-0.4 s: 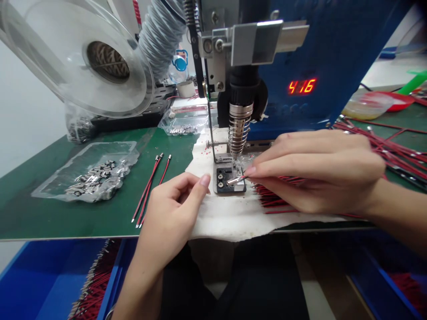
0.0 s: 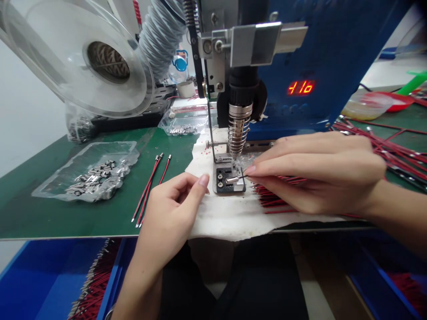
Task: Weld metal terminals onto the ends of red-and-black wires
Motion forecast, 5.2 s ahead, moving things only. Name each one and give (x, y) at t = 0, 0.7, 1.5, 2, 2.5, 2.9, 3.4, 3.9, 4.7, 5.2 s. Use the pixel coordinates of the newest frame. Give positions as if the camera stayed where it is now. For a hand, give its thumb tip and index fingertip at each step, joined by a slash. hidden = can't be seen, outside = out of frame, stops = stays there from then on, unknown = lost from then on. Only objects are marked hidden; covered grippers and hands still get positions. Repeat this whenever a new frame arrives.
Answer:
red-and-black wire: (267, 176) (270, 180) (245, 233) (136, 191) (111, 170) (141, 191) stops
red-and-black wire: hidden hidden hidden hidden hidden hidden hidden hidden (278, 167) (267, 160)
left hand: (207, 179)/(206, 202) (290, 183)/(301, 204) (249, 209)/(257, 249) (138, 175)/(128, 196) (118, 153)/(106, 173) (129, 156)/(110, 173) (134, 160)/(120, 172) (127, 166)/(117, 175) (114, 162)/(105, 162) (207, 161)/(202, 166)
right hand: (256, 176)/(251, 187) (272, 183)/(279, 189) (247, 196)/(255, 207) (270, 180)/(271, 182) (266, 184)/(271, 184) (267, 184)/(269, 185) (268, 185)/(266, 187) (266, 182)/(267, 182) (264, 167)/(258, 175) (250, 162)/(246, 169)

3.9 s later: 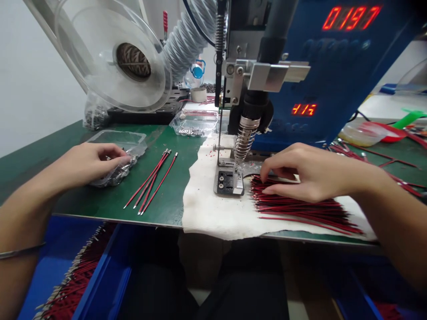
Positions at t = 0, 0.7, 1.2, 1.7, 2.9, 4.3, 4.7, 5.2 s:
red-and-black wire: hidden (276, 176) (267, 168) (266, 170) stops
small metal terminal: hidden hidden (215, 159) (233, 165) (236, 170) stops
left hand: (136, 157)/(125, 164) (126, 151)/(117, 150) (214, 161)/(209, 165) (235, 163)/(229, 167) (237, 167)/(232, 171) (236, 170)/(229, 177) (233, 170)/(227, 177) (234, 167)/(229, 171)
right hand: (263, 189)/(264, 189) (263, 174)/(256, 182) (251, 168)/(247, 174) (246, 169)/(245, 175) (248, 170)/(247, 177) (247, 175)/(246, 183) (246, 175)/(247, 184) (250, 170)/(245, 176)

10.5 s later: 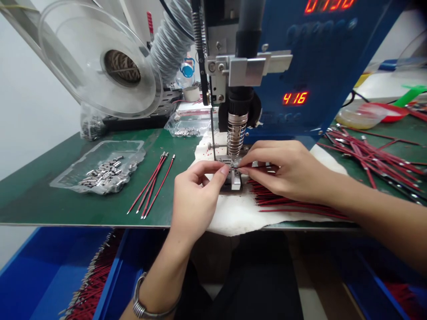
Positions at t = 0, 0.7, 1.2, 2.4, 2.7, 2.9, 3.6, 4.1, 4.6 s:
left hand: (230, 166)/(228, 171) (229, 166)/(228, 171) (230, 166)/(228, 171) (222, 157)/(221, 179) (219, 159)/(221, 178) (219, 159)/(220, 179) (218, 159)/(220, 179) (220, 160)/(222, 180) (221, 161)/(221, 182)

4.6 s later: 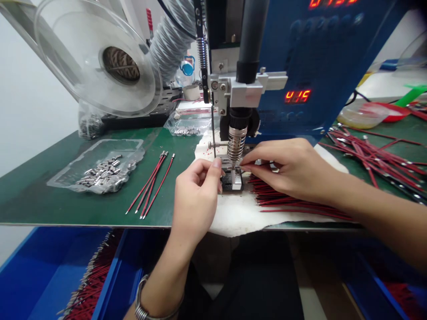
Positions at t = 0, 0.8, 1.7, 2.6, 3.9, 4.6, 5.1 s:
red-and-black wire: (263, 166) (268, 171) (270, 177) (269, 178) (258, 216) (255, 218) (255, 222)
small metal terminal: (230, 166) (231, 172) (236, 182) (238, 184) (246, 165) (251, 174) (252, 176)
left hand: (221, 160)/(222, 182) (213, 157)/(218, 179) (218, 158)/(219, 183) (218, 160)/(217, 185) (264, 200)/(269, 206) (265, 208)/(273, 226) (268, 207)/(268, 231)
right hand: (247, 165)/(240, 172) (253, 168)/(243, 178) (256, 175)/(249, 187) (254, 175)/(252, 185) (248, 188)/(253, 199) (248, 203)/(256, 208) (250, 203)/(252, 209)

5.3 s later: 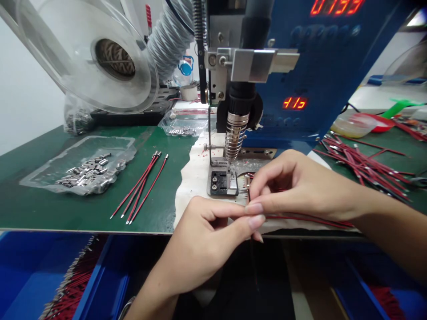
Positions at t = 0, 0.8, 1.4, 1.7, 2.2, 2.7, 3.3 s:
left hand: (264, 215)/(267, 241) (265, 215)/(273, 241) (266, 217)/(268, 241) (266, 216)/(270, 241) (267, 215)/(268, 243) (273, 225)/(271, 244) (270, 219)/(271, 245)
right hand: (248, 211)/(253, 215) (247, 215)/(255, 214) (246, 206)/(252, 218) (249, 188)/(261, 217) (250, 193)/(271, 221) (249, 196)/(281, 224) (251, 187)/(282, 225)

